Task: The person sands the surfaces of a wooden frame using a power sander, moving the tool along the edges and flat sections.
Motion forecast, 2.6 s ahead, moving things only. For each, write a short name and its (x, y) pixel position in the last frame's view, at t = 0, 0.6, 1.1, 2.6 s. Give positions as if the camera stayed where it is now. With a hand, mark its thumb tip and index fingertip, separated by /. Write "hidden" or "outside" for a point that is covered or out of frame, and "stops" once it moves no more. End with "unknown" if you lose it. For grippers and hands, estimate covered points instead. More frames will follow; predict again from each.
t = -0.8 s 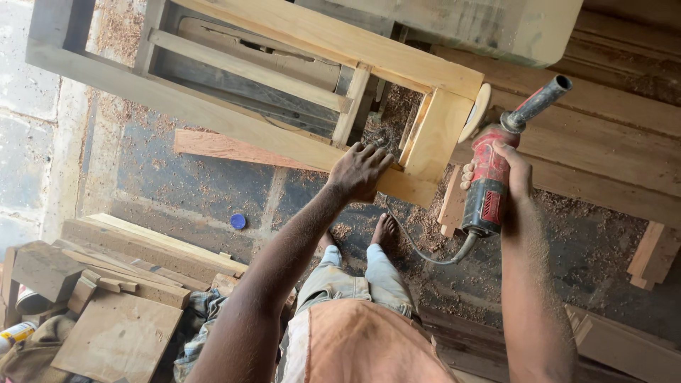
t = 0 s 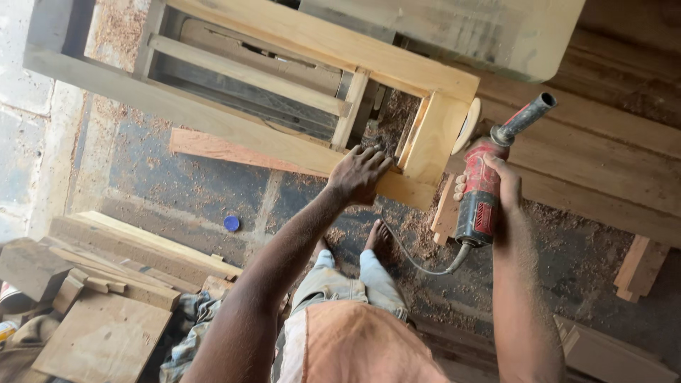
red angle grinder with sanding disc: (484, 176) (487, 182) (462, 229) (595, 225)
left hand: (378, 189)/(387, 160) (383, 186)/(393, 159) (383, 166)/(392, 142) (500, 278)/(547, 243)
right hand: (487, 157)/(469, 163) (489, 165)/(472, 170) (465, 212)/(447, 220) (624, 216)/(579, 199)

